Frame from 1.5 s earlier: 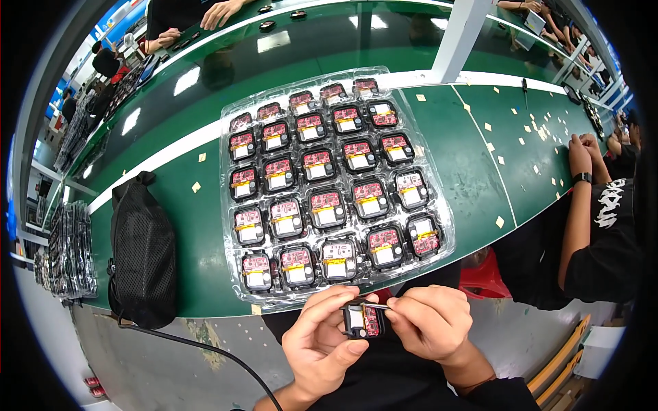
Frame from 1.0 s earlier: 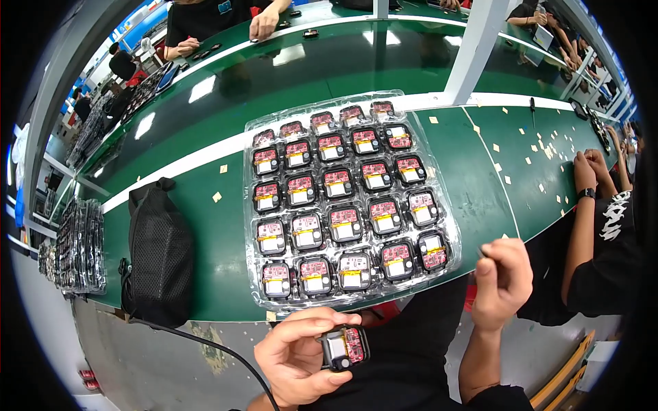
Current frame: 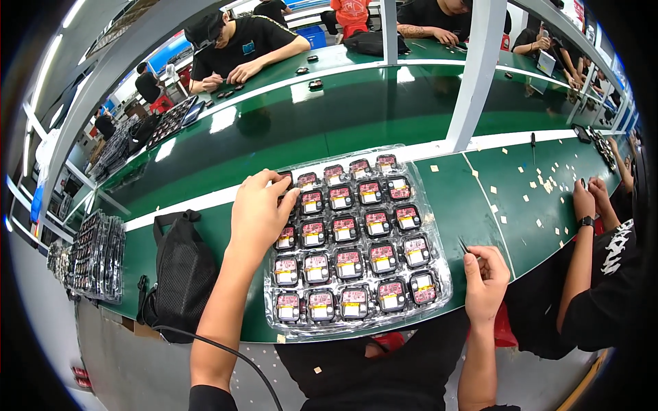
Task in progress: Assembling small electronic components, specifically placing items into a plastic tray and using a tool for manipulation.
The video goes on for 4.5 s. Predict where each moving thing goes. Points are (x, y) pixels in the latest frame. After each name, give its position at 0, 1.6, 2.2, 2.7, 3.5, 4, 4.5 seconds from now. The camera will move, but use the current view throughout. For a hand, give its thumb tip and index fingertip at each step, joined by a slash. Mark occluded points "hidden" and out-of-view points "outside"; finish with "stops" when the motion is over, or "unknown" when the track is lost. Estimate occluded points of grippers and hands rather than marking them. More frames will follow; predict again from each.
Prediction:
black watch casing with red circuit board: hidden hidden hidden hidden (491, 253) (446, 315) (371, 349)
metal tweezers: (466, 250) (463, 249) (462, 249) (462, 259) (464, 303) (463, 339) (404, 342)
left hand: (295, 191)/(286, 181) (296, 201)/(286, 178) (297, 201)/(289, 179) (276, 204)/(273, 179) (298, 238)/(280, 207) (365, 329)/(351, 274) (359, 377)/(364, 320)
right hand: (466, 255)/(470, 251) (464, 256)/(467, 250) (464, 256)/(467, 252) (466, 265)/(470, 260) (487, 256)/(498, 241) (423, 334)/(463, 296) (381, 366)/(406, 330)

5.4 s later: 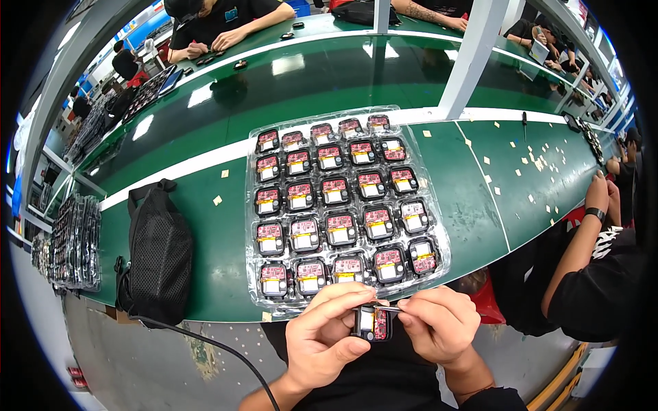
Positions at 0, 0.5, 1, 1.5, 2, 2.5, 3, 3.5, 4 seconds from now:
metal tweezers: (392, 308) (392, 308) (389, 307) (387, 306) (387, 306) (387, 306) (387, 307) (384, 307) (378, 305)
left hand: (369, 348)/(366, 291) (372, 348)/(367, 291) (374, 347)/(367, 292) (368, 343)/(356, 286) (369, 341)/(359, 285) (369, 340)/(360, 286) (368, 341)/(359, 287) (362, 337)/(356, 284) (361, 332)/(354, 284)

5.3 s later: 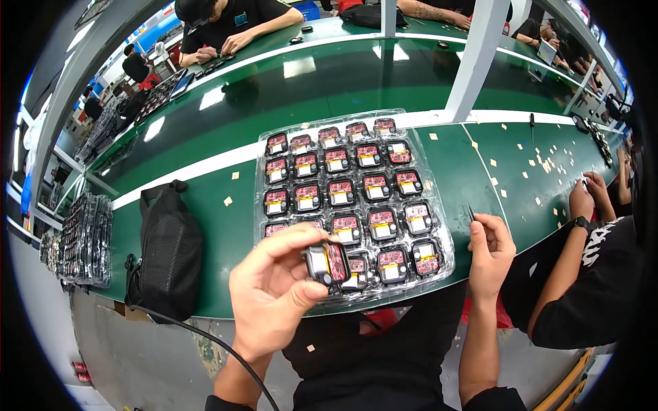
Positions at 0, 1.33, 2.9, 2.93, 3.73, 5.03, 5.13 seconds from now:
black watch casing with red circuit board: (328, 263) (306, 139) stops
metal tweezers: (473, 217) (461, 224) (450, 227) stops
left hand: (327, 288)/(314, 227) (300, 147)/(301, 140) (299, 166)/(299, 147) (301, 166)/(300, 147) (301, 167)/(295, 148) (295, 165)/(292, 146) (295, 169)/(293, 151)
right hand: (471, 225)/(472, 220) (460, 231)/(465, 224) (452, 233)/(456, 224) stops

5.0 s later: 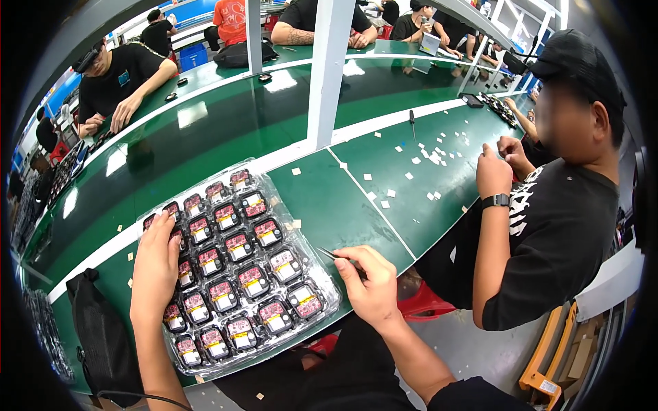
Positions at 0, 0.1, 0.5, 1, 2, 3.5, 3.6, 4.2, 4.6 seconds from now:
black watch casing with red circuit board: hidden hidden hidden hidden (358, 224) (280, 367) stops
metal tweezers: (334, 256) (334, 257) (334, 256) (331, 256) hidden (308, 348) stops
left hand: (174, 239)/(169, 220) (175, 242)/(170, 223) (174, 240)/(169, 220) (173, 240)/(168, 220) (303, 353)/(279, 302) (289, 393)/(276, 336) (291, 392)/(278, 335) stops
right hand: (337, 260)/(340, 252) (337, 262)/(339, 254) (338, 261)/(339, 253) (336, 261)/(337, 255) (354, 234)/(372, 217) (318, 349)/(307, 337) (319, 348)/(308, 337) (318, 350)/(307, 341) (316, 351)/(310, 342)

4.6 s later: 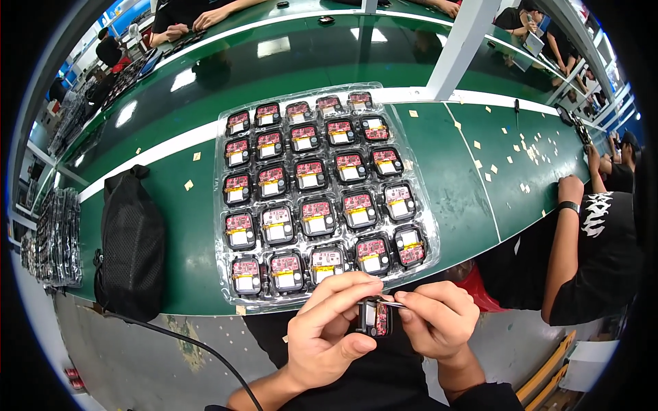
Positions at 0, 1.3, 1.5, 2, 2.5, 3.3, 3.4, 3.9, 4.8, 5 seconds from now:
black watch casing with red circuit board: (374, 317) (368, 323) (336, 321) (296, 107) stops
metal tweezers: (393, 303) (394, 305) (479, 224) (452, 196) (445, 202) (439, 206) (444, 207) (437, 209) stops
left hand: (377, 348)/(374, 280) (373, 357)/(367, 288) (345, 375)/(334, 287) (309, 118)/(291, 104) (308, 142)/(302, 119) (204, 232)/(211, 209) (210, 233)/(213, 209) (204, 238)/(205, 211) stops
right hand: (396, 306)/(399, 294) (401, 304)/(401, 291) (474, 233)/(477, 220) (452, 203)/(452, 196) (446, 211)/(449, 202) (440, 212)/(442, 202) stops

